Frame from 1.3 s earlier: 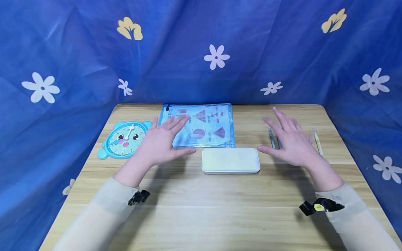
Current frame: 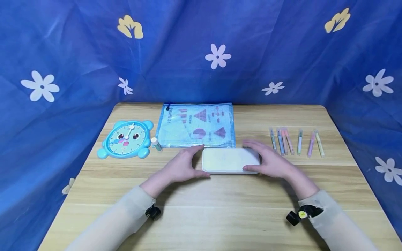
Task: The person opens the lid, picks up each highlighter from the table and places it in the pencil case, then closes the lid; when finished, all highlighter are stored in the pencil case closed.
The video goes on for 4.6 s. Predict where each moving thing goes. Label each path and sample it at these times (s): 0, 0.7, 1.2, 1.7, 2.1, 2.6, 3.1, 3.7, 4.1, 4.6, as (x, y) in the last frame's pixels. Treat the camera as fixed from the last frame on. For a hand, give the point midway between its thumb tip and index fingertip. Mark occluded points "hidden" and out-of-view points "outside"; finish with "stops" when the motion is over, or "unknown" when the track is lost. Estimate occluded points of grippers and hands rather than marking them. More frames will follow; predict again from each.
white pencil case: (231, 160) (230, 161) (230, 160) (230, 160) (231, 160) (231, 157) (231, 152) stops
right hand: (233, 155) (230, 160) (230, 161) (231, 159) (233, 155) (241, 141) (245, 131) (245, 127) stops

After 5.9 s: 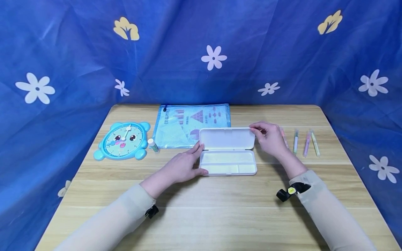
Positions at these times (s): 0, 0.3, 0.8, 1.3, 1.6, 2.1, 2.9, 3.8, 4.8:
gray highlighter: (269, 141) (269, 141) (269, 141) (269, 141) (269, 141) (269, 141) (265, 140) (272, 120) (233, 147)
right hand: (241, 128) (242, 128) (249, 125) (262, 126) (263, 133) (261, 144) (261, 148) (269, 130) (232, 149)

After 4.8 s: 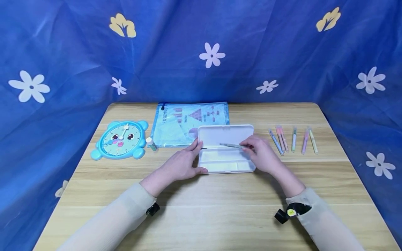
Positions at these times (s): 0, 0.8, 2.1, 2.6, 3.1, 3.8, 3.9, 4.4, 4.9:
gray highlighter: (232, 146) (221, 159) stops
blue highlighter: (276, 142) (276, 142) hidden (275, 140) (272, 140) (271, 122) (267, 121) (245, 130) (225, 147)
right hand: (231, 148) (221, 158) (259, 136) (268, 145) (266, 148) (268, 127) (265, 126) (243, 133) (225, 148)

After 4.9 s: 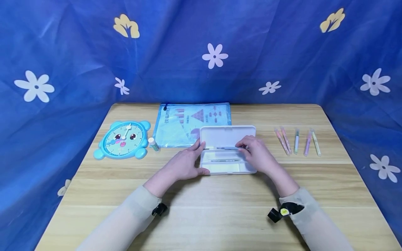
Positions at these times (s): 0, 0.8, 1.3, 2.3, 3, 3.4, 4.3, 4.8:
blue highlighter: (227, 148) (222, 157) stops
orange highlighter: (281, 142) (281, 142) (281, 142) (281, 142) (282, 140) (274, 139) (270, 131) (248, 137)
right hand: (227, 149) (219, 157) (224, 152) (274, 137) (272, 148) (270, 148) (266, 137) (245, 140)

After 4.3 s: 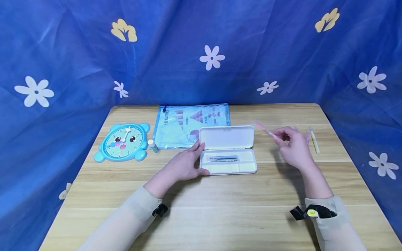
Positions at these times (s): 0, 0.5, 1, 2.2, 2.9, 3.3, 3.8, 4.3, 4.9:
orange highlighter: (267, 131) (245, 137) (228, 146) (221, 154) stops
right hand: (264, 136) (244, 140) (225, 148) (219, 155) (231, 147) (251, 141) (272, 141) (277, 147) (277, 142)

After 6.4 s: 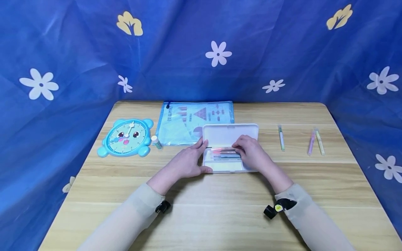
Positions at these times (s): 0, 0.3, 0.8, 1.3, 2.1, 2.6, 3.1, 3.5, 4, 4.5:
green highlighter: (281, 138) (281, 138) (281, 138) (281, 138) (281, 138) (281, 138) (284, 137) (282, 133) (273, 126) (255, 131)
right hand: (224, 149) (223, 150) (224, 151) (225, 151) (258, 137) (277, 139) (274, 142) (276, 139) (269, 133) (252, 136)

